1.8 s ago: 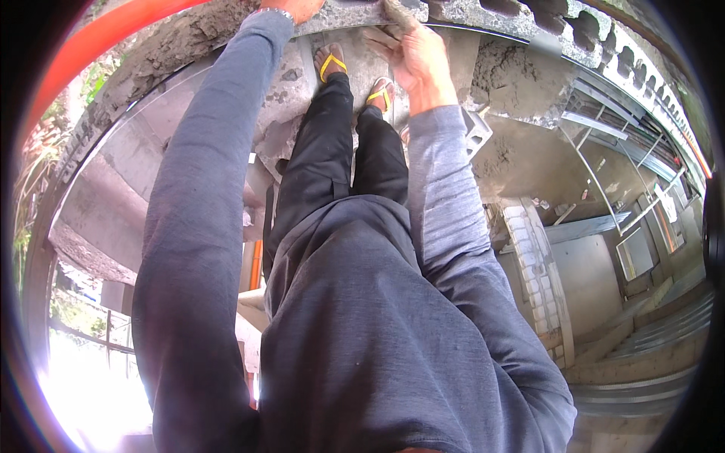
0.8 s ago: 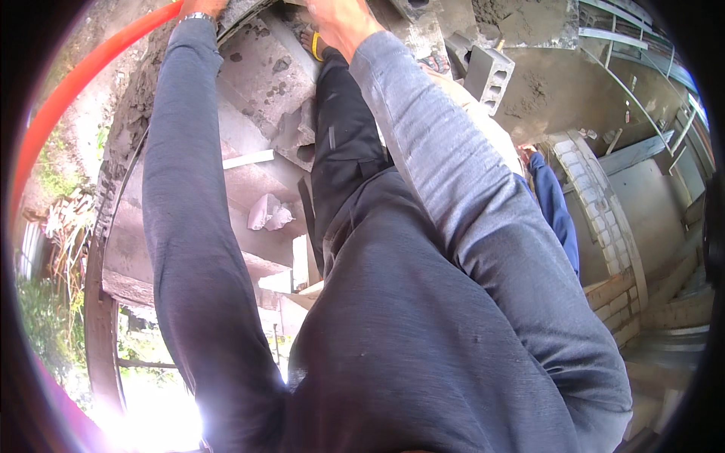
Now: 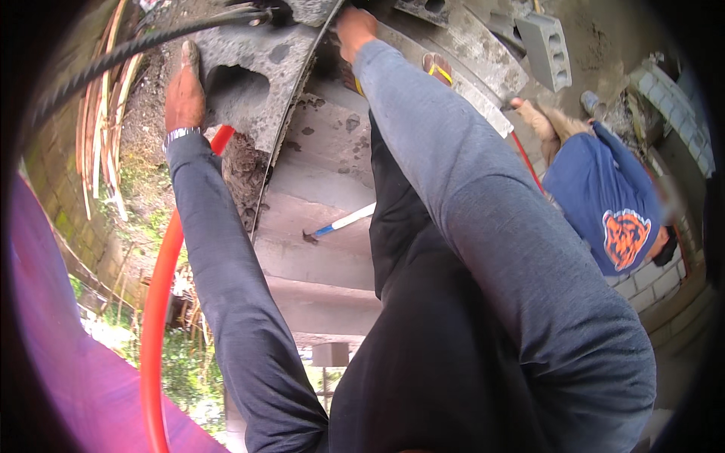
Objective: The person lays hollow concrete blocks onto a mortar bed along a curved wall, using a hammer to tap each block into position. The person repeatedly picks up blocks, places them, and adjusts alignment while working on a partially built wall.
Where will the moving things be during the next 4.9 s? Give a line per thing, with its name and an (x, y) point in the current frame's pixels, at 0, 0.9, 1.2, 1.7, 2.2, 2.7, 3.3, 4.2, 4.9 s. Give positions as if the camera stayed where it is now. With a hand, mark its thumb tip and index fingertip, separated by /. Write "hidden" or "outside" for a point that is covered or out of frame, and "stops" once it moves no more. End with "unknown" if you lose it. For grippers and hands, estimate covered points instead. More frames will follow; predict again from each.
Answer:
small grey concrete fragment: hidden hidden hidden hidden hidden hidden hidden (339, 86) (234, 64)
full-length hollow concrete block: (255, 74) (232, 82) (231, 81) (243, 78) (243, 76) (237, 79) (264, 69) (253, 58) (272, 58)
left hand: (185, 55)/(187, 62) (180, 91)/(171, 67) (183, 72)/(174, 65) (194, 64)/(197, 77) (215, 91)/(213, 71) (210, 90)/(203, 88) (225, 81)/(215, 70) (229, 79)/(225, 63) (229, 63)/(219, 66)
right hand: (344, 38)/(346, 33) (317, 50)/(317, 57) (298, 98)/(297, 94) outside (313, 89)/(306, 77) (289, 87)/(283, 89) (295, 76)/(291, 76) (339, 76)/(345, 85) (214, 81)/(229, 76)

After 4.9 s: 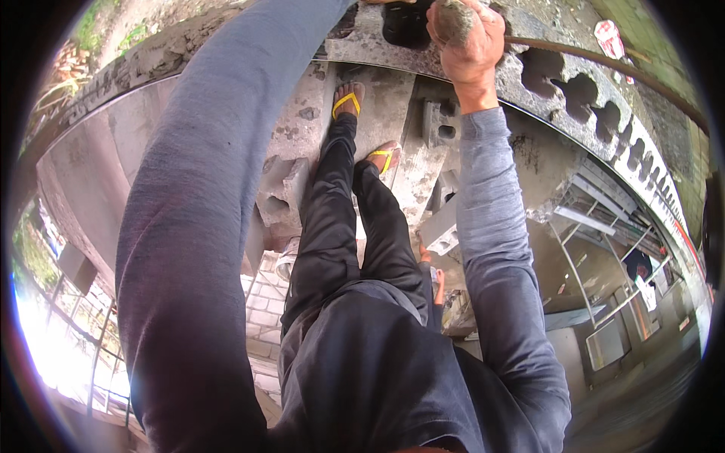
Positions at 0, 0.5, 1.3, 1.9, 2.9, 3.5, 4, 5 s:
small grey concrete fragment: (453, 22) (453, 20) (449, 105) (387, 4) hidden (480, 87) (472, 56) (471, 59)
full-length hollow concrete block: (408, 32) (401, 34) (412, 35) (365, 40) (408, 37) (398, 38) (402, 45) (425, 19)
left hand: outside outside outside outside outside outside (367, 17)/(336, 26) (379, 12)/(356, 19)
right hand: (437, 1)/(432, 12) outside/(428, 12) (429, 86)/(428, 96) outside outside (476, 72)/(470, 60) (462, 60)/(469, 54) (462, 55)/(476, 55)

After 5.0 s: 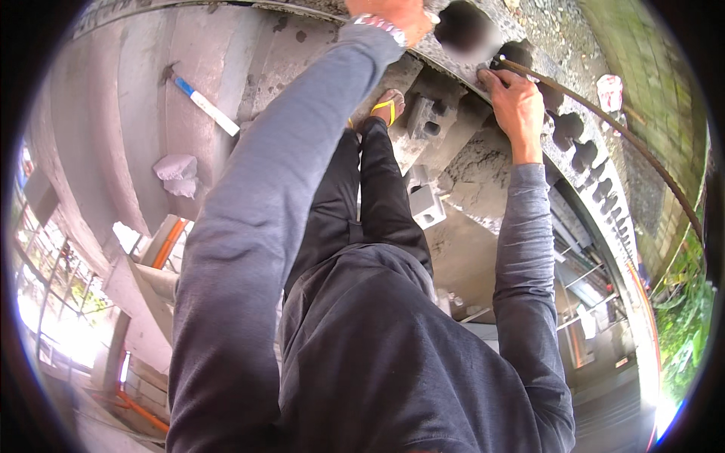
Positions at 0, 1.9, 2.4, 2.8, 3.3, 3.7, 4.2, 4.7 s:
full-length hollow concrete block: (464, 34) (436, 30) (432, 33) (432, 32) (429, 31) (430, 31) (430, 29) (445, 31)
left hand: (431, 16)/(407, 13) (448, 66)/(409, 53) (444, 66)/(411, 42) (443, 57)/(417, 41) (441, 54)/(396, 41) (443, 55)/(400, 43) (444, 56)/(409, 45) (448, 58)/(408, 45)
right hand: (482, 72)/(491, 74) outside outside outside outside outside outside outside

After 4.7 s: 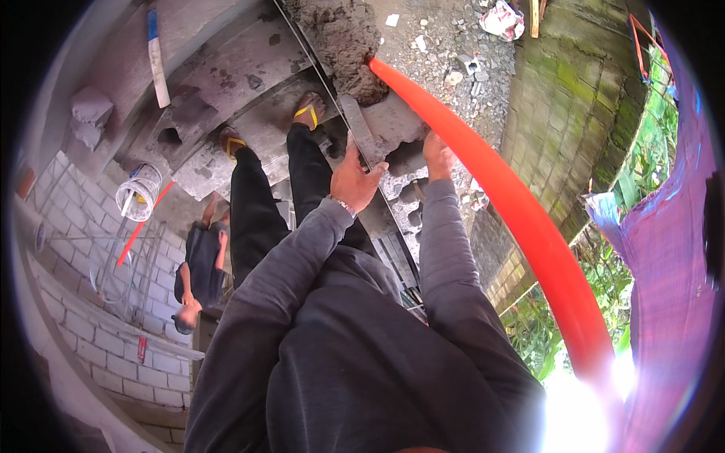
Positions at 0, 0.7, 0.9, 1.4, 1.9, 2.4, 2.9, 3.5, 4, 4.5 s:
short cut hollow concrete block: (181, 127) (181, 127) (181, 127) (177, 129) (181, 137) (179, 176) outside (371, 23) (366, 28) (359, 32)
small grey concrete fragment: hidden (469, 137) (417, 152) (189, 122) (208, 112) (255, 92) (421, 62) hidden hidden hidden
left hand: (382, 165)/(361, 134) (309, 165)/(290, 143) (250, 169)/(232, 157) (182, 149)/(168, 157) (186, 148)/(182, 149) (179, 203)/(164, 185) (189, 21)/outside (326, 12)/outside (335, 23)/outside (327, 31)/outside
right hand: (438, 120)/(437, 116) (458, 130)/(469, 122) (410, 147)/(416, 133) (183, 141)/(199, 115) (192, 138)/(199, 130) (197, 199)/(215, 185) (280, 49)/(346, 81) (355, 43)/(369, 71) (354, 51)/(369, 77) (349, 54)/(371, 78)

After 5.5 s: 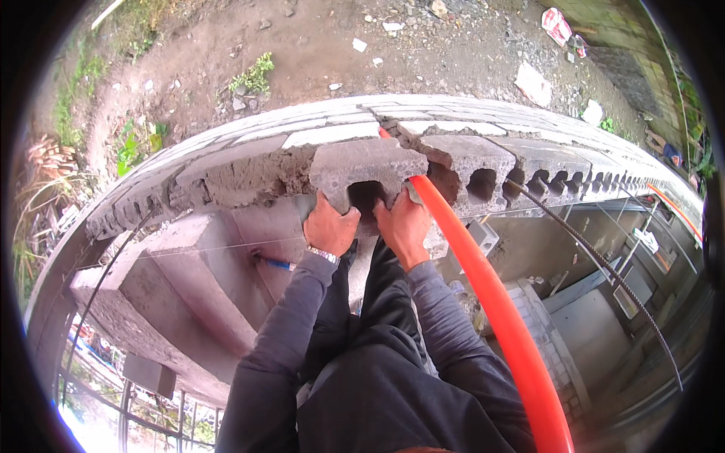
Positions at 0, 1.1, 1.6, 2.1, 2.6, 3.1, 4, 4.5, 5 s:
short cut hollow concrete block: (366, 179) (366, 180) (345, 183) (360, 182) stops
left hand: (351, 209)/(327, 192) (352, 209)/(325, 187) (335, 207)/(311, 189) (348, 211)/(313, 190) stops
right hand: (380, 202)/(403, 187) (378, 201)/(401, 187) (359, 200)/(384, 184) (372, 204)/(396, 189) (372, 204)/(400, 187) (374, 200)/(399, 187) (378, 199)/(404, 184) (377, 202)/(405, 186) (375, 201)/(400, 188)

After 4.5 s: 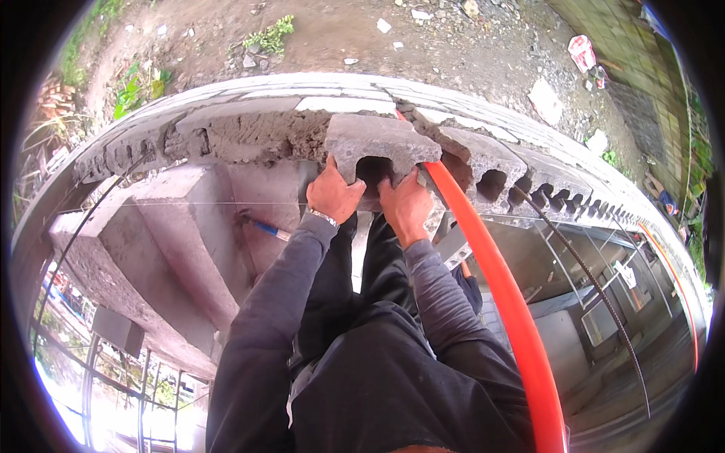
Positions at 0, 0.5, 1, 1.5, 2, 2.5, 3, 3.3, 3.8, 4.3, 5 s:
short cut hollow concrete block: (378, 154) (376, 154) (378, 156) (374, 210) (374, 210) (374, 210) (374, 210) (374, 210) (382, 160) (359, 146) (154, 269)
hammer with blue and white handle: (264, 226) (264, 226) (264, 226) (264, 226) (264, 226) (264, 226) (287, 249) (396, 270) (428, 303) (414, 331) (335, 287)
left hand: (359, 184)/(327, 158) (357, 183)/(325, 157) (360, 180)/(328, 151) (304, 237)/(275, 232) (378, 311)/(370, 307) (311, 320)/(304, 311) (268, 299)/(261, 288) (322, 209)/(286, 181) (363, 159)/(349, 158) (337, 145)/(316, 157) (162, 284)/(159, 280)
right hand: (386, 181)/(415, 170) (384, 180)/(411, 172) (383, 182)/(418, 171) (437, 252)/(439, 247) (480, 241)/(477, 231) (355, 242)/(356, 225) (324, 258)/(321, 245) (421, 278)/(425, 259) (434, 325)/(445, 316) (417, 349)/(430, 340) (391, 296)/(403, 275)

